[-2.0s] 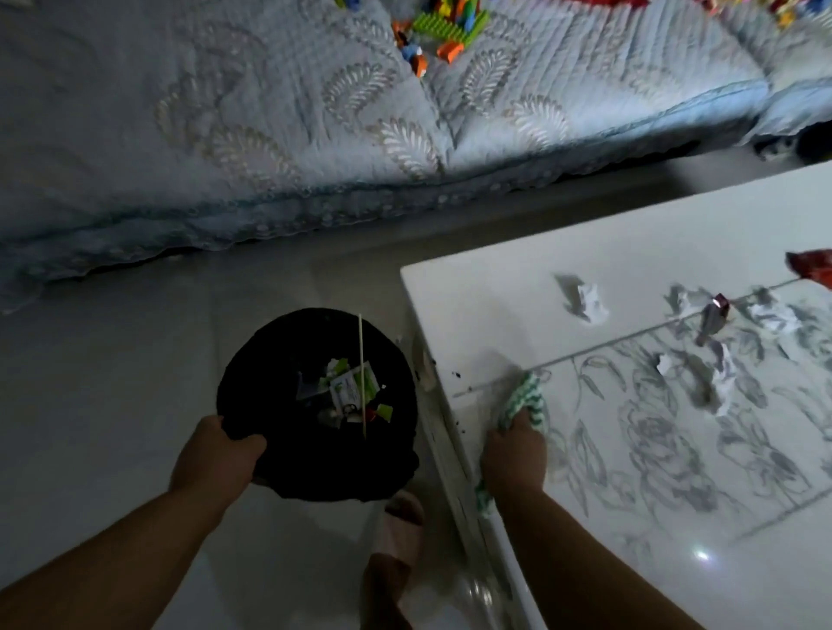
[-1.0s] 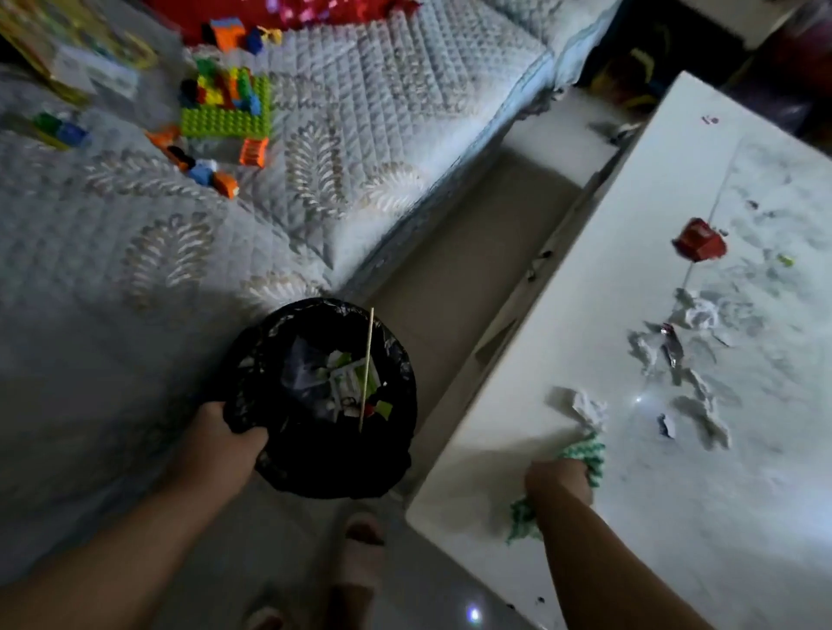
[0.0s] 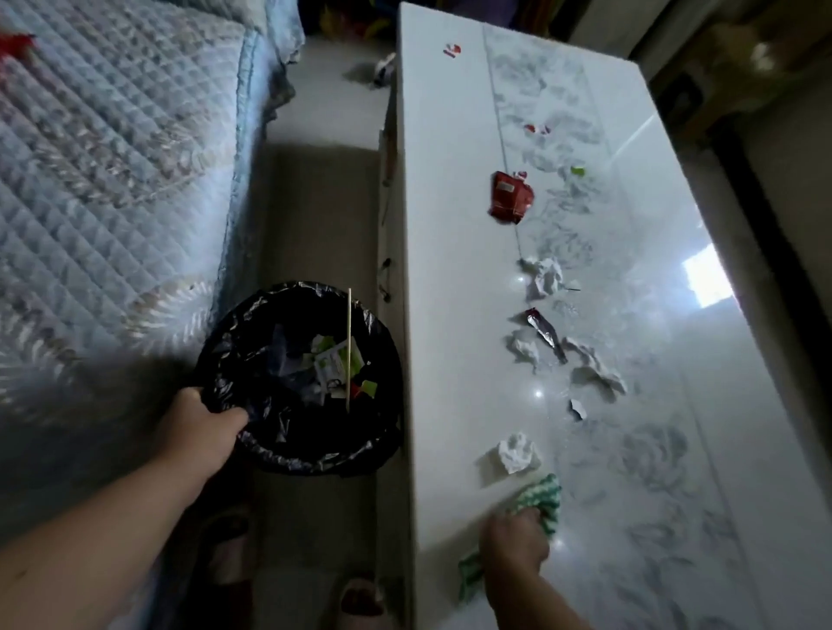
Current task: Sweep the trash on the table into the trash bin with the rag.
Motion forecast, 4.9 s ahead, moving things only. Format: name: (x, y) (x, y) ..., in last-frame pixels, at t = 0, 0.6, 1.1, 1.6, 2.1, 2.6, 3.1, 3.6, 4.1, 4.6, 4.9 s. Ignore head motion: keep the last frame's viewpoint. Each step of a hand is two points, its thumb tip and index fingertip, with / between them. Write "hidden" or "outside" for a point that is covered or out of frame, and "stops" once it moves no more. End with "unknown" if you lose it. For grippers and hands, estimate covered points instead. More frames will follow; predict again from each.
trash bin with black liner: (302, 379) (312, 302) (315, 294) (318, 286) (333, 276) stops
green and white rag: (530, 507) (529, 437) (612, 427) (616, 361) (554, 326) (626, 346) (533, 247) (462, 268) (549, 380) (468, 315) (419, 301)
balled white tissue: (517, 453) (522, 398) (492, 332) (492, 332) (492, 332) (492, 332) (492, 332) (492, 332) (492, 332) (415, 300) hidden
small crumpled white tissue: (524, 347) (524, 347) (524, 347) (524, 347) (508, 334) (480, 329) (480, 329) hidden hidden hidden hidden
long twisted white tissue: (595, 365) (595, 365) (595, 365) (566, 335) (522, 300) (508, 303) (494, 297) (475, 319) (454, 345) (420, 306) (391, 283)
large crumpled white tissue: (546, 275) (546, 275) (546, 275) (546, 275) (546, 275) (546, 275) (508, 271) (452, 312) (453, 312) (438, 261) (429, 242)
narrow silver and red wrapper: (545, 331) (545, 331) (545, 331) (545, 331) (515, 297) (500, 281) (500, 281) (483, 337) (486, 355) (432, 321) (385, 310)
small white paper scrap: (577, 409) (577, 409) (577, 409) (577, 409) (577, 409) (577, 409) hidden hidden hidden (479, 292) (479, 293)
left hand: (249, 414)/(226, 414) (257, 320)/(242, 313) unknown
right hand: (506, 518)/(520, 520) (499, 434)/(514, 438) (586, 435)/(585, 440) (606, 375)/(601, 363) (549, 337)/(544, 329) (616, 345)/(618, 355) (542, 254)/(536, 247) (483, 276)/(463, 264) (526, 417)/(537, 382) (438, 337)/(465, 323) (390, 321)/(416, 308)

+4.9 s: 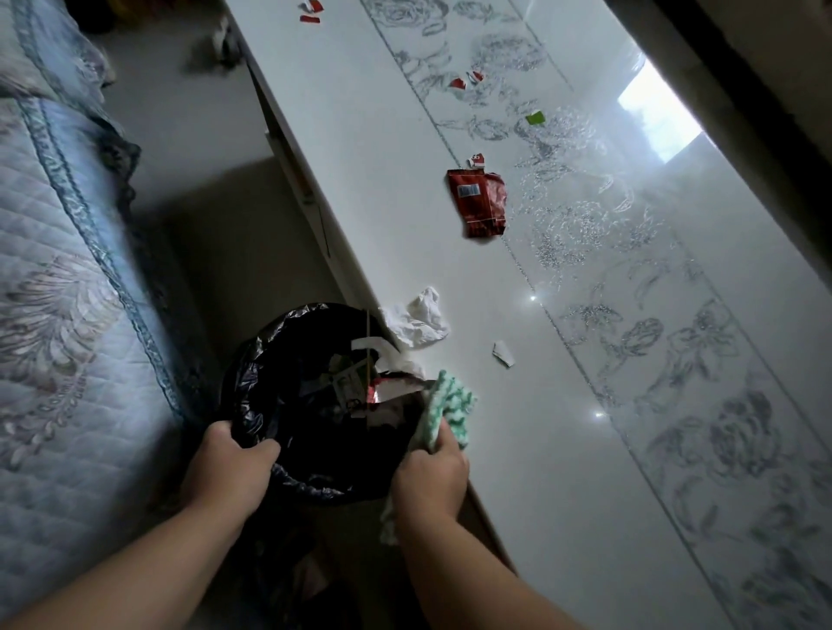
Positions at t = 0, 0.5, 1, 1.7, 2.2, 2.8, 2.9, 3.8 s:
trash bin with black liner: (328, 403) (307, 369) (289, 349) (254, 257) (250, 228) (246, 224) (248, 223) (180, 147)
green and white rag: (446, 409) (558, 336) (333, 302) (537, 278) (510, 151) (403, 160) (377, 159) (346, 115)
large red snack packet: (477, 203) (477, 203) (477, 203) (477, 203) (477, 213) (367, 248) (340, 253) (254, 102)
long twisted white tissue: (383, 351) (308, 241) stops
large crumpled white tissue: (417, 320) (417, 320) (311, 348) (273, 279) stops
narrow silver and red wrapper: (394, 387) (315, 272) (315, 272) (315, 272) (315, 272) (315, 272) hidden hidden
tiny red and white wrapper scrap: (477, 161) (477, 161) (477, 161) (477, 161) (477, 161) (380, 175) (353, 176) hidden
left hand: (270, 442)/(250, 441) (251, 405)/(232, 409) (237, 380)/(217, 385) (200, 288)/(183, 293) (196, 253)/(181, 265) (198, 250)/(178, 264) (195, 246)/(179, 260) (109, 159)/(93, 161)
right hand: (430, 463)/(444, 413) (543, 372)/(536, 350) (349, 332)/(340, 307) (516, 301)/(520, 283) (507, 181)/(502, 149) (400, 191)/(398, 160) (373, 191)/(372, 160) (331, 148)/(326, 131)

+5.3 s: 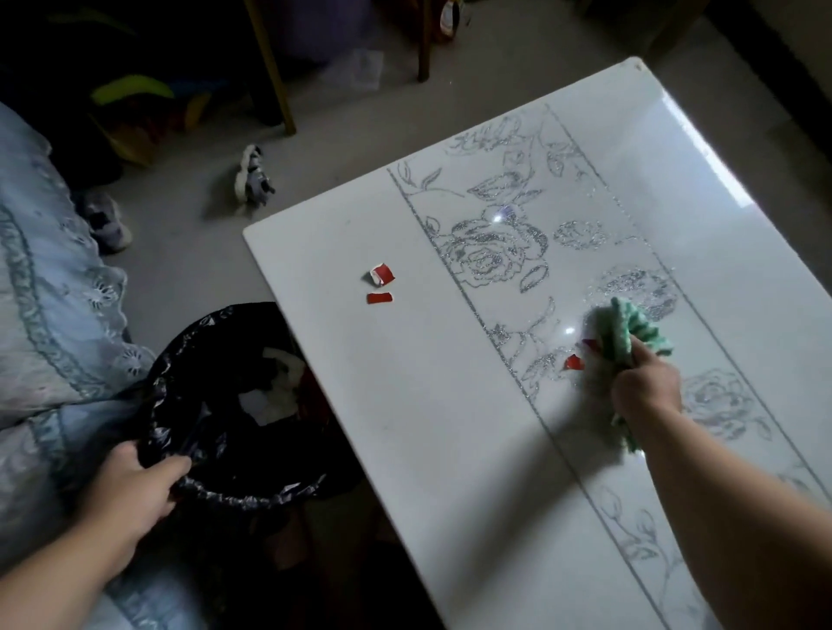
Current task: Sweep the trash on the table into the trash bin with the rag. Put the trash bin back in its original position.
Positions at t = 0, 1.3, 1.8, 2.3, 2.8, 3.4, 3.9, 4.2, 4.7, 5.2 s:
trash bin with black liner: (247, 405) (241, 395) (243, 389) (244, 387) (232, 400) (240, 409) (219, 418) (189, 431) (159, 443) (176, 527)
green and white rag: (632, 338) (359, 348) (484, 255) (360, 290) (284, 347) (410, 378) (271, 354) (355, 357) (445, 405) (481, 485)
triangular red wrapper scrap: (572, 362) (350, 407) (345, 409) (345, 409) hidden hidden hidden hidden hidden hidden
red and silver wrapper scrap: (593, 346) (331, 377) (329, 378) (329, 378) hidden hidden hidden hidden hidden hidden
square red and white wrapper scrap: (381, 274) (381, 274) (381, 274) (367, 329) hidden hidden hidden hidden hidden hidden
small red wrapper strip: (380, 297) (380, 297) (380, 297) (374, 351) hidden hidden hidden hidden hidden hidden
left hand: (186, 459)/(179, 454) (200, 432)/(175, 434) (203, 425)/(185, 425) (203, 423)/(187, 424) (199, 437)/(185, 435) (198, 447)/(182, 448) (179, 455)/(158, 453) (125, 479)/(108, 478) (58, 498)/(32, 498) (30, 574)/(52, 545)
right hand: (619, 378)/(619, 330) (357, 393)/(339, 354) (468, 291)/(467, 270) (370, 324)/(361, 295) (285, 386)/(280, 353) (391, 426)/(392, 376) (264, 398)/(250, 384) (354, 398)/(346, 413) (436, 456)/(423, 418) (473, 543)/(450, 516)

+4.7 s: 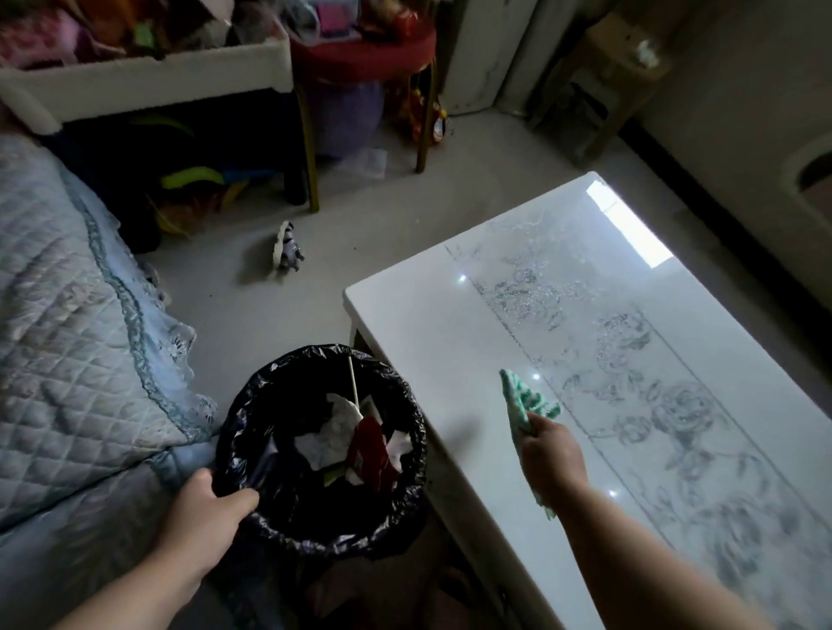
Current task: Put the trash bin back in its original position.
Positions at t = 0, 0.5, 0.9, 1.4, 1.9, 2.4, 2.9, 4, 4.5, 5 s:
trash bin with black liner: (322, 451) (368, 505) outside outside hidden hidden hidden outside outside outside
green and white rag: (526, 408) (563, 461) (720, 616) outside hidden hidden hidden outside outside outside
left hand: (252, 499)/(237, 498) (286, 538)/(274, 527) outside outside unknown
right hand: (528, 444)/(508, 421) (565, 504)/(542, 489) outside outside unknown

